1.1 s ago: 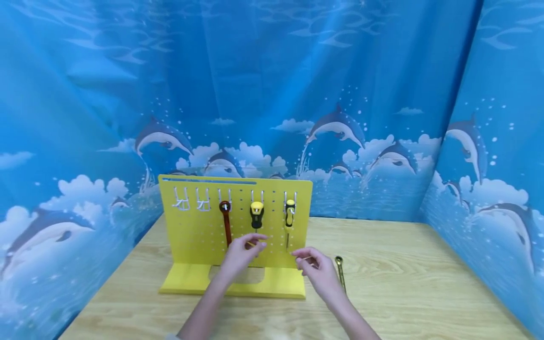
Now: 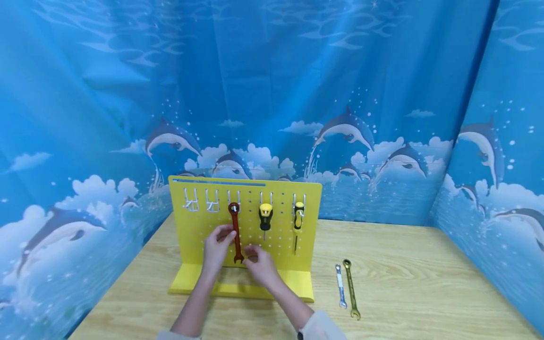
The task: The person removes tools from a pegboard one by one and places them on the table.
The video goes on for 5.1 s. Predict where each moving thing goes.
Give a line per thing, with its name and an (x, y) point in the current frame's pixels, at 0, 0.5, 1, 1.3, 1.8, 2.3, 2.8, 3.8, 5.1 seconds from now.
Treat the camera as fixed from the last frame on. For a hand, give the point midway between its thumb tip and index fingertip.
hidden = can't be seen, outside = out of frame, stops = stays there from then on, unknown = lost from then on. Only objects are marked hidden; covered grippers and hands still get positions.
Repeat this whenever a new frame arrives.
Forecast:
red combination wrench: (236, 232) (237, 237) (240, 240) (240, 243) (252, 250) (283, 253) (310, 255) (346, 265) (367, 280)
left hand: (233, 230) (234, 231) (235, 233) (236, 237) (249, 243) (282, 246) (308, 248) (344, 260) (364, 275)
right hand: (242, 257) (240, 263) (242, 267) (243, 271) (255, 279) (283, 284) (306, 286) (347, 297) (372, 311)

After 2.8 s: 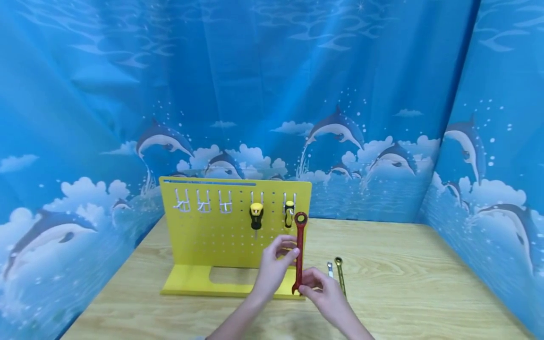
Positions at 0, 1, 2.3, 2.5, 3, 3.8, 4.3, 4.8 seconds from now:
red combination wrench: (300, 253) (336, 262) (357, 277) (357, 278) (355, 282) (353, 283) stops
left hand: (298, 245) (334, 257) (354, 272) (353, 273) (351, 277) (351, 279) stops
right hand: (296, 283) (337, 293) (362, 306) (362, 307) (361, 299) stops

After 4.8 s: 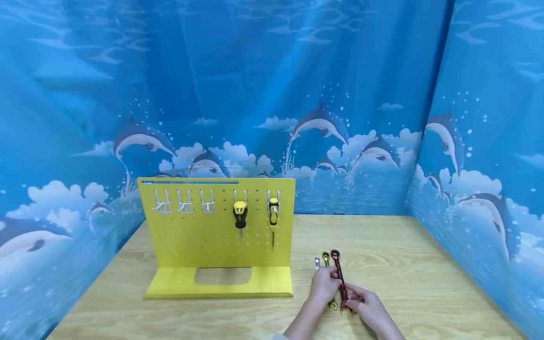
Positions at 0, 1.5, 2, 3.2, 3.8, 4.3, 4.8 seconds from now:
left hand: (339, 276) (340, 269) (321, 247) (231, 217) (238, 217) stops
right hand: (346, 294) (348, 283) (331, 261) (247, 233) (242, 235) (243, 238) (242, 241)

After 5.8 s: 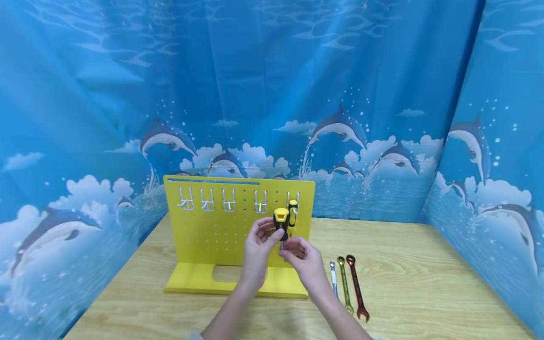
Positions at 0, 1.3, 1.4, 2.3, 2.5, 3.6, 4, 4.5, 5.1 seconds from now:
stubby black and yellow screwdriver: (281, 228) (349, 253) (352, 254) (373, 270) (373, 274) (371, 287) stops
left hand: (278, 226) (346, 250) (350, 252) (369, 265) (370, 271) (369, 283) stops
right hand: (281, 247) (357, 264) (363, 264) (378, 272) (378, 275) (377, 287) stops

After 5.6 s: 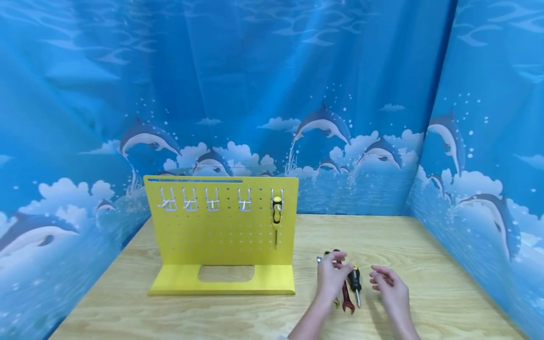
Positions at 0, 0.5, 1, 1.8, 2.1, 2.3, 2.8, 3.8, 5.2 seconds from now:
slim yellow and black screwdriver: (276, 220) (276, 220) (276, 220) (279, 221) (279, 223) (279, 224) (280, 229) (307, 230) (363, 256)
left hand: (349, 261) (315, 226) (271, 217) (277, 220) (277, 221) (277, 222) (278, 224) (305, 225) (358, 239)
right hand: (373, 270) (342, 249) (282, 238) (279, 246) (278, 249) (278, 251) (277, 257) (304, 258) (369, 274)

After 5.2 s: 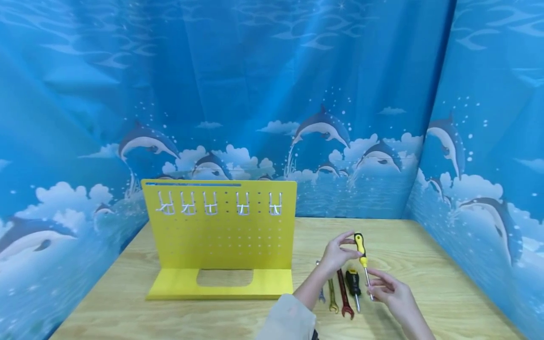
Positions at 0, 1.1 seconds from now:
slim yellow and black screwdriver: (363, 261) (363, 274)
left hand: (357, 242) (357, 256)
right hand: (369, 279) (368, 291)

